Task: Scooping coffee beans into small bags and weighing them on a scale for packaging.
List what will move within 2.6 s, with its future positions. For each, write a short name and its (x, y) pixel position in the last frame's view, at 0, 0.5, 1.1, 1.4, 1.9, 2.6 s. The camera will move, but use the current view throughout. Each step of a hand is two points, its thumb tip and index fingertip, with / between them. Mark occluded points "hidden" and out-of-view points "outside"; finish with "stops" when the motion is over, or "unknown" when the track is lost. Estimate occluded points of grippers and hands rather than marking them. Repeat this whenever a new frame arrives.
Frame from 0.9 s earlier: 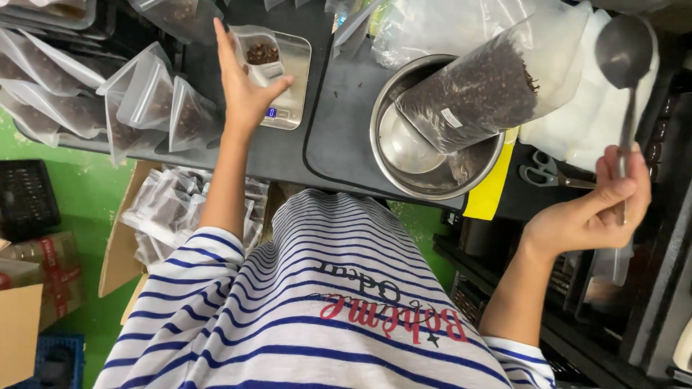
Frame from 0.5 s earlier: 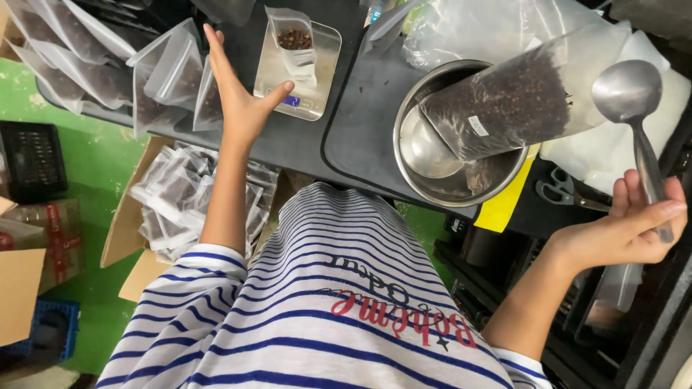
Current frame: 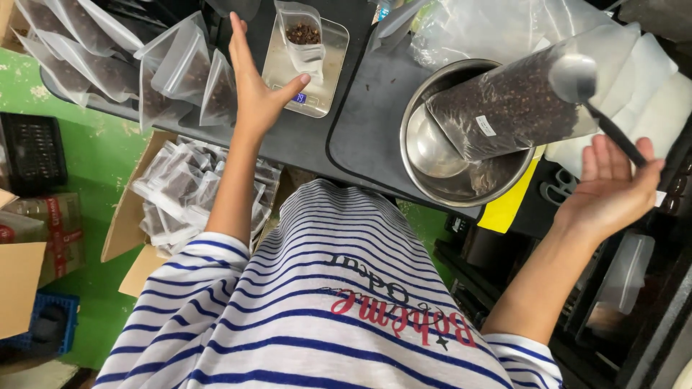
small clear pouch of coffee beans: (303, 41) (301, 38) (377, 139) (376, 148) (369, 148) (382, 143)
left hand: (310, 74)/(231, 15) (336, 64)/(258, 2) (380, 166)/(382, 107) (379, 170)/(379, 114) (379, 159)/(359, 114) (392, 159)/(367, 115)
right hand: (654, 162)/(641, 142) (617, 155)/(619, 133) (403, 165)/(435, 127) (391, 168)/(430, 119) (386, 164)/(416, 127) (376, 158)/(409, 108)

